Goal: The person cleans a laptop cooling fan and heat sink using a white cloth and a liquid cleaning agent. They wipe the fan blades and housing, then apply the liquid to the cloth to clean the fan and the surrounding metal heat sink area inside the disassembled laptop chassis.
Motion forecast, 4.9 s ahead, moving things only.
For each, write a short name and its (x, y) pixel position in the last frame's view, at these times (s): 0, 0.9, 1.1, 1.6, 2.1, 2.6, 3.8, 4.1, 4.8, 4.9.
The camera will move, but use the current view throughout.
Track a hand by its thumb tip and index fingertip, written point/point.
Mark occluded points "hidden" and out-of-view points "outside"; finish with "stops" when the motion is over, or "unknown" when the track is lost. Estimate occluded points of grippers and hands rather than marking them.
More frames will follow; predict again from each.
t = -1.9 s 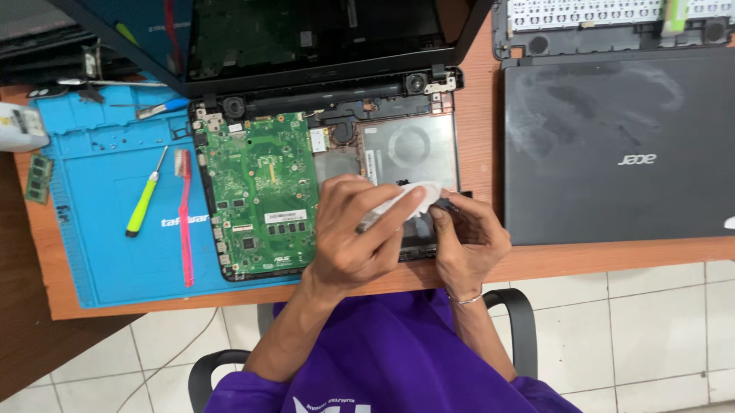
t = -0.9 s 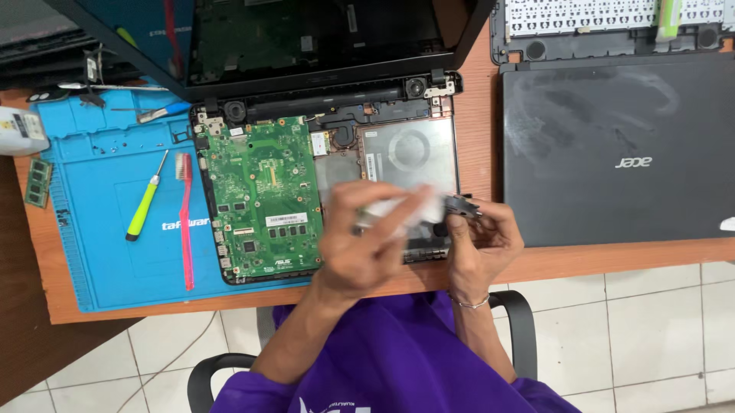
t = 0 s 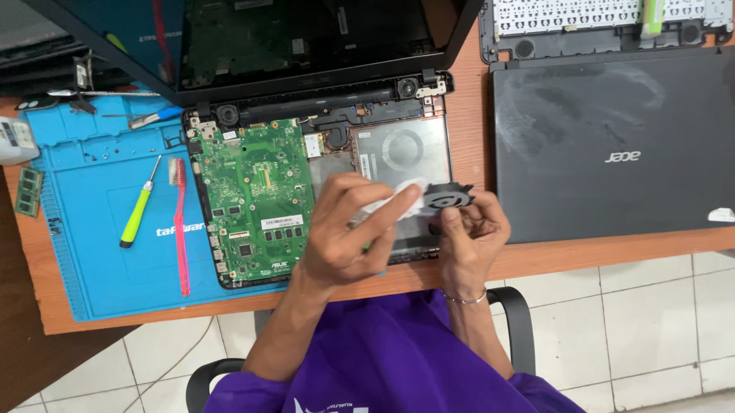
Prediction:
laptop cooling fan: (447, 198) (446, 188) (445, 189) (444, 184) (446, 175) (454, 174) (454, 184) (453, 183) stops
crumpled white tissue: (402, 201) (400, 197) (416, 200) (406, 204) (397, 201) (406, 200) (397, 220) (399, 220) (383, 223) (390, 220)
left hand: (383, 213)/(415, 188) (390, 201)/(411, 182) (410, 203)/(434, 189) (378, 212)/(408, 203) (387, 226)/(408, 202) (394, 224)/(418, 195) (396, 223)/(406, 200) (411, 217)/(413, 196) (402, 211)/(408, 200) (407, 199)/(402, 185)
right hand: (448, 207)/(459, 196) (454, 198)/(449, 173) (454, 200)/(442, 177) (457, 193)/(446, 177) (458, 186)/(452, 172) (464, 188)/(459, 176) (462, 199)/(460, 178) (462, 196)/(461, 187) (461, 191)/(455, 179) (459, 197)/(456, 183)

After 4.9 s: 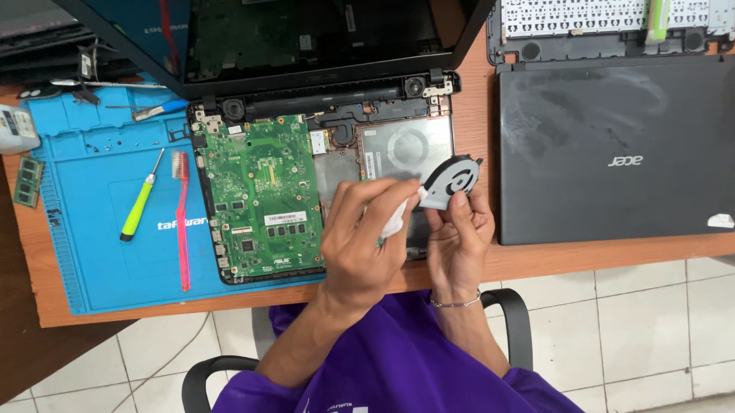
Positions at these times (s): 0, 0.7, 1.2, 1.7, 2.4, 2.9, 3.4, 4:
laptop cooling fan: (452, 181) (455, 183) (449, 168) (435, 170) (427, 169) stops
crumpled white tissue: (396, 218) (405, 200) (399, 205) (405, 199) (395, 198) (406, 218) (387, 207) (394, 213)
left hand: (413, 197)/(410, 183) (427, 183)/(424, 171) (411, 197)/(414, 180) (405, 194)/(411, 173) (408, 188)/(405, 171) (419, 208)/(415, 191) (398, 193)/(394, 179) (405, 203)/(403, 185)
right hand: (463, 197)/(460, 183) (461, 194)/(463, 183) (461, 184)/(463, 170) (447, 188)/(453, 176) (436, 189)/(444, 178) (437, 184)/(448, 174) (438, 191)/(445, 192) (435, 191)/(442, 192)

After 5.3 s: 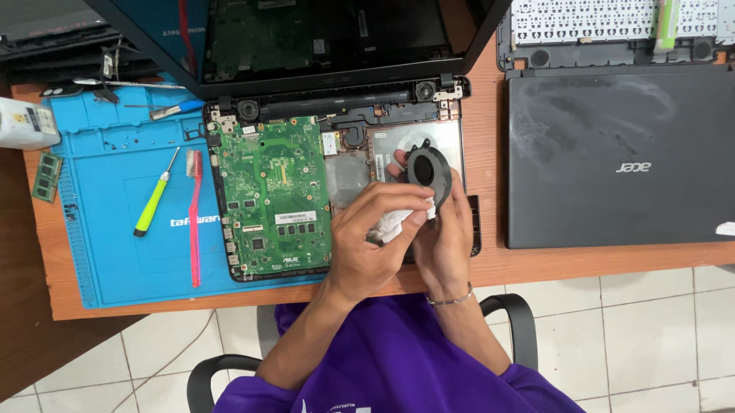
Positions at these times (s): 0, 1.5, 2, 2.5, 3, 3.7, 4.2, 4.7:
laptop cooling fan: (428, 173) (218, 216) (59, 286) (76, 265) (167, 238) (469, 197) (502, 165) (719, 252)
crumpled white tissue: (399, 221) (261, 207) (200, 224) (170, 187) (152, 194) stops
left hand: (425, 212)/(423, 203) (227, 225)/(215, 181) (125, 256)/(148, 228) (131, 214)/(115, 185) (241, 206)/(236, 186) (428, 187)/(423, 171) (442, 173)/(436, 160) (505, 137)/(508, 125)
right hand: (438, 184)/(421, 157) (313, 187)/(297, 176) (228, 214)/(219, 209) (228, 204)/(222, 195) (288, 203)/(287, 183) (451, 198)/(467, 172) (464, 186)/(478, 159) (535, 153)/(537, 125)

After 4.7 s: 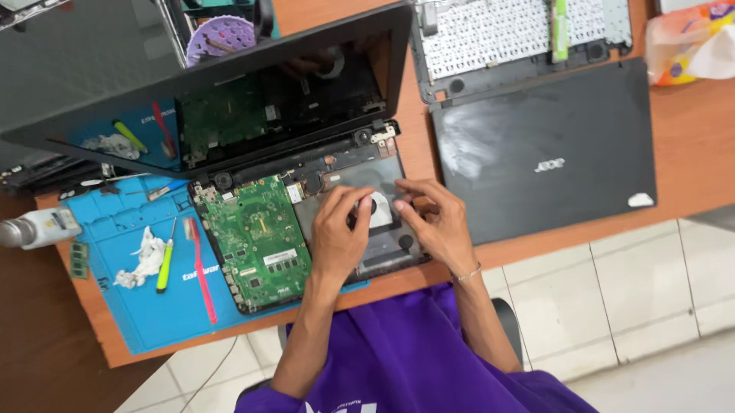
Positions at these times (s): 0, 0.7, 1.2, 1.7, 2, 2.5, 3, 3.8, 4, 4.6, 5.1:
clean white tissue sheet: (714, 52) (714, 52) (714, 52) (716, 90) outside (609, 133) (439, 206) (335, 232) (323, 246) (302, 242) (308, 231)
orange tissue packet: (687, 46) (687, 46) (687, 46) (687, 46) (717, 68) outside outside hidden hidden hidden hidden
left hand: (368, 200)/(370, 190) (570, 190)/(567, 193) (685, 169)/(694, 149) (679, 135)/(695, 102) (709, 145)/(729, 71) (633, 133)/(618, 128) (427, 170)/(431, 167) (318, 213)/(337, 222) (255, 223)/(251, 209) (242, 249)/(237, 245) (261, 253)/(253, 245)
right hand: (398, 206)/(398, 183) (646, 214)/(637, 185) outside outside outside outside (472, 212)/(463, 182) (371, 230)/(371, 221) (358, 228)/(357, 218) (327, 218)/(335, 213) (328, 210)/(330, 204)

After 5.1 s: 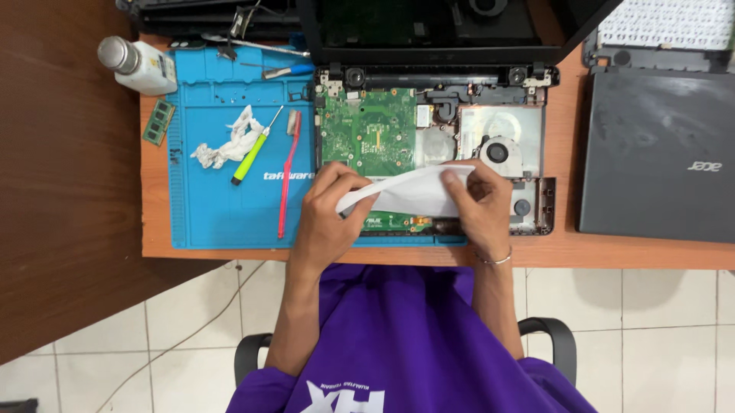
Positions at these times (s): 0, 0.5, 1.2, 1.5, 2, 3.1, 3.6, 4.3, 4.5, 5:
clean white tissue sheet: (408, 192) (400, 179) (401, 161) (400, 165) (404, 182) (332, 176) (303, 191) (155, 160) (136, 126) (147, 137)
cleaning liquid bottle with silver cap: (141, 68) (141, 68) (141, 68) (141, 68) (141, 68) (141, 68) (141, 68) (141, 68) (128, 98) (143, 115)
left hand: (375, 193)/(369, 183) (366, 171)/(359, 166) (367, 156)/(361, 149) (369, 159)/(363, 154) (374, 180)/(364, 174) (326, 195)/(343, 175) (309, 180)/(302, 177) (168, 143)/(150, 131) (149, 112)/(113, 94) (172, 125)/(145, 104)
right hand: (445, 175)/(444, 171) (437, 172)/(439, 167) (434, 168)/(437, 166) (432, 175)/(432, 171) (442, 173)/(447, 175) (363, 192)/(366, 182) (323, 183)/(317, 172) (188, 135)/(156, 81) (172, 120)/(140, 64) (194, 135)/(173, 97)

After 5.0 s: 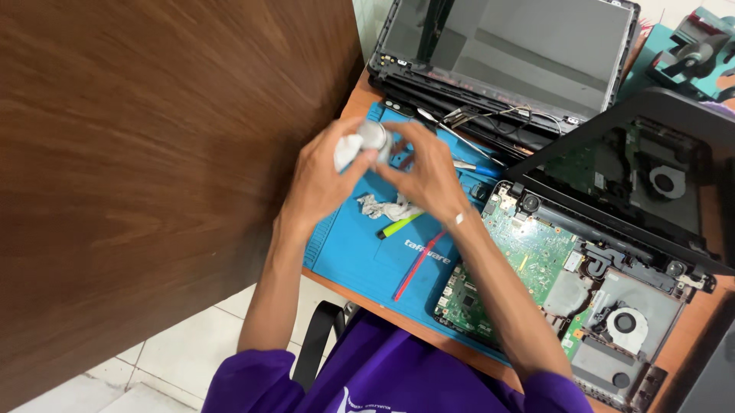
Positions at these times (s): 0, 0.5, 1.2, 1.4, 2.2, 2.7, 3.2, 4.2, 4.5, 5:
clean white tissue sheet: (347, 151) (369, 181) (369, 192) (373, 196) (392, 190) (391, 183) (391, 176) (381, 190) (395, 200) (393, 186)
cleaning liquid bottle with silver cap: (374, 142) (389, 180) (390, 184) (393, 184) (405, 186) hidden hidden (399, 186) (407, 190) (407, 189)
left hand: (372, 153)/(362, 121) (389, 190)/(387, 159) (360, 196)/(382, 163) (364, 201)/(381, 165) (380, 186)/(377, 177) (404, 195)/(405, 189) (414, 205)/(415, 202) (393, 196)/(380, 178) (387, 187)/(387, 178) (383, 200)/(394, 177)
right hand: (374, 165)/(382, 126) (390, 200)/(397, 161) (386, 196)/(396, 170) (387, 196)/(398, 170) (392, 198)/(402, 170) (409, 198)/(403, 169) (399, 201)/(407, 171) (391, 195)/(400, 170) stops

